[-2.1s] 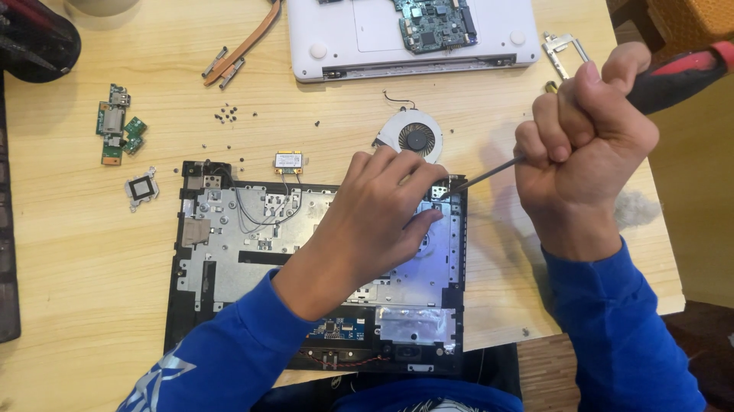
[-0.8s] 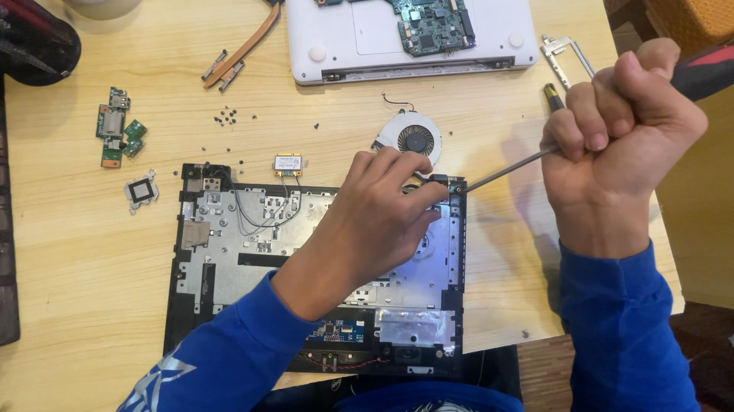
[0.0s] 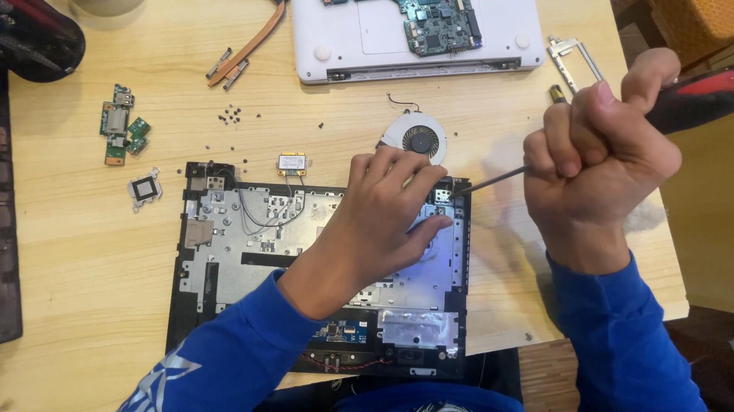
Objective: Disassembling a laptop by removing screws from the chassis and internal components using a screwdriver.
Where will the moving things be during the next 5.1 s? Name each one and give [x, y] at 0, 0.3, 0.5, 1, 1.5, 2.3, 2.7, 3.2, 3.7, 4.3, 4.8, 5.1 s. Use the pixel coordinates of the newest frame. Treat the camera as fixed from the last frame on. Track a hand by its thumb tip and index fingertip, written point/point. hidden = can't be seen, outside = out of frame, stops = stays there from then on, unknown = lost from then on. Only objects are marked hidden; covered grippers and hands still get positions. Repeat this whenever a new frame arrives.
red and black screwdriver: [608, 138] [609, 139] [596, 145] [568, 160] [575, 151] [593, 137] [572, 109] [539, 140] [565, 143] [511, 97] [522, 103] [560, 131]
left hand: [448, 223]/[441, 179] [450, 219]/[440, 179] [451, 222]/[442, 172] [451, 214]/[438, 186] [453, 212]/[445, 191] [457, 210]/[444, 188] [459, 209]/[446, 190] [460, 211]/[445, 190] [463, 218]/[458, 175] [474, 197]/[477, 181] [483, 183]/[469, 175] [503, 290]/[481, 161]
right hand: [592, 89]/[629, 111] [586, 99]/[627, 114] [556, 103]/[603, 118] [517, 113]/[566, 130] [593, 105]/[598, 101] [625, 108]/[633, 68] [577, 82]/[592, 69] [520, 139]/[547, 107] [558, 126]/[588, 107] [494, 89]/[516, 63] [518, 88]/[532, 68] [561, 119]/[578, 127]

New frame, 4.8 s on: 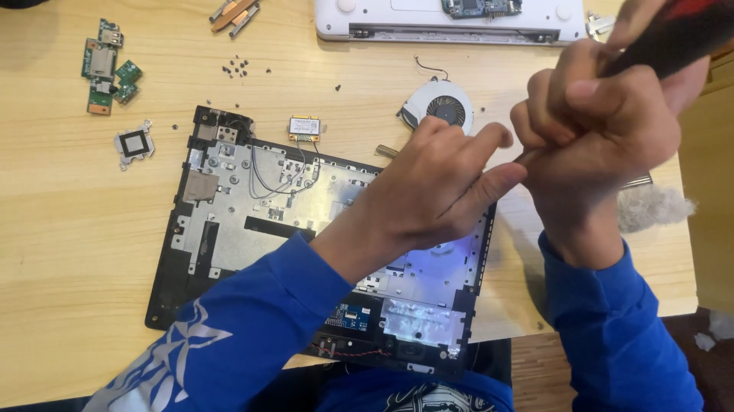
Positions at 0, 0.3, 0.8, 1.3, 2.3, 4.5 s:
red and black screwdriver: [585, 97] [617, 134] [610, 151] [613, 143] [594, 145] hidden
left hand: [522, 180]/[499, 169] [512, 293]/[512, 156] [519, 236]/[497, 164] [423, 360]/[498, 171] [490, 298]/[466, 162] [499, 295]/[476, 158]
right hand: [583, 80]/[607, 58] [623, 121]/[638, 133] [607, 141]/[650, 112] [596, 124]/[641, 106] [680, 119]/[635, 148] unknown

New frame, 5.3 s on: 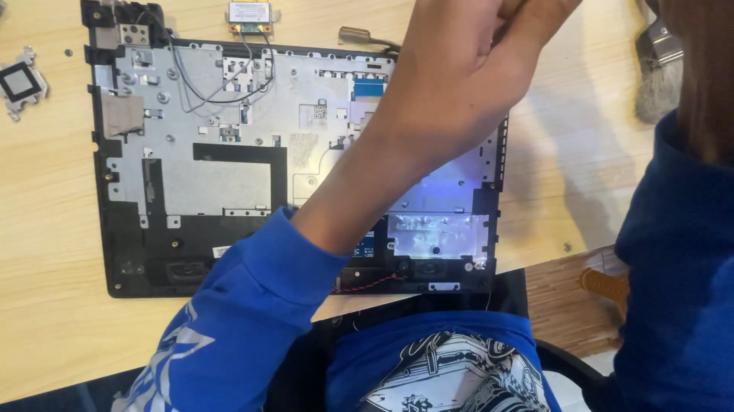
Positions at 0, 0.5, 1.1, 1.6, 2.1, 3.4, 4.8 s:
red and black screwdriver: hidden hidden hidden outside outside hidden [655, 42]

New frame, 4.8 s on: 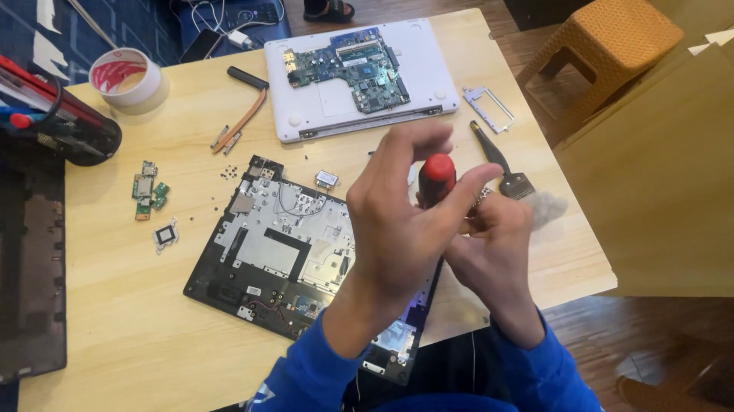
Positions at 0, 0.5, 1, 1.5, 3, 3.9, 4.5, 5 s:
red and black screwdriver: [434, 195] [469, 172] [496, 190] [528, 205] [508, 165] [503, 198] [450, 199] [457, 210]
left hand: [493, 168]/[447, 136] [509, 183]/[510, 120] [539, 209]/[509, 162] [509, 218]/[525, 209] [468, 166]/[481, 117] [468, 237]/[470, 234] [431, 233]/[432, 231] [455, 239]/[463, 232]
right hand: [439, 219]/[468, 236] [463, 207]/[455, 179] [481, 209]/[466, 207] [481, 213]/[517, 215] [484, 192]/[487, 167] [514, 149]/[492, 153] [409, 156]/[395, 158] [455, 173]/[443, 196]

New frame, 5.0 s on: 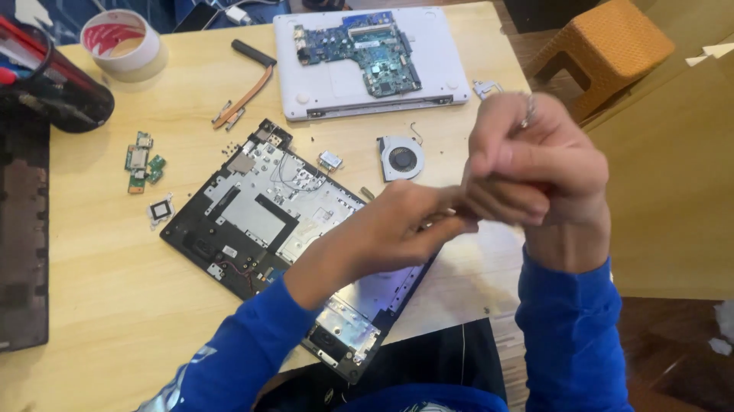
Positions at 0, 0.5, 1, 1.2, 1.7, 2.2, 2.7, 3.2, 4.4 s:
red and black screwdriver: [482, 197] [469, 189] [468, 227] [473, 207] [484, 196] [497, 176] [473, 196] [456, 205] [459, 212]
left hand: [471, 228]/[478, 222] [482, 217]/[468, 207] [453, 246]/[455, 248] [467, 236]/[463, 207] [471, 227]/[454, 222] [433, 284]/[426, 219] [429, 278]/[421, 230] stops
right hand: [494, 155]/[484, 177] [465, 115]/[444, 129] [470, 257]/[457, 289] [503, 118]/[489, 132] [461, 157]/[452, 156] [521, 92]/[518, 94] [537, 171]/[508, 190] [450, 216]/[456, 216] [500, 222]/[471, 198]

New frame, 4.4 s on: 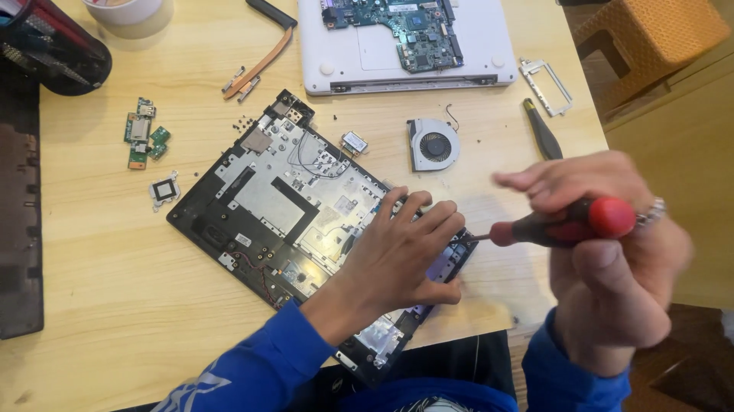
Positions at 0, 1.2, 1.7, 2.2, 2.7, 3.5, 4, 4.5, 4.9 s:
red and black screwdriver: [533, 229] [540, 191] [577, 242] [551, 207] [575, 218] [555, 218] [563, 227] [578, 232] [595, 235]
left hand: [458, 285]/[451, 232] [458, 290]/[455, 232] [461, 286]/[454, 227] [459, 290]/[454, 225] [460, 289]/[455, 226] [480, 287]/[465, 211] [512, 234]/[499, 235] [558, 267]/[538, 225] [538, 246]/[554, 229]
right hand: [593, 248]/[548, 212] [647, 137]/[550, 158] [616, 253]/[586, 243] [645, 203]/[579, 173] [553, 168]/[591, 199] [564, 236]/[597, 218] [567, 167]/[637, 184] [556, 179]/[632, 223] [590, 264]/[596, 259]

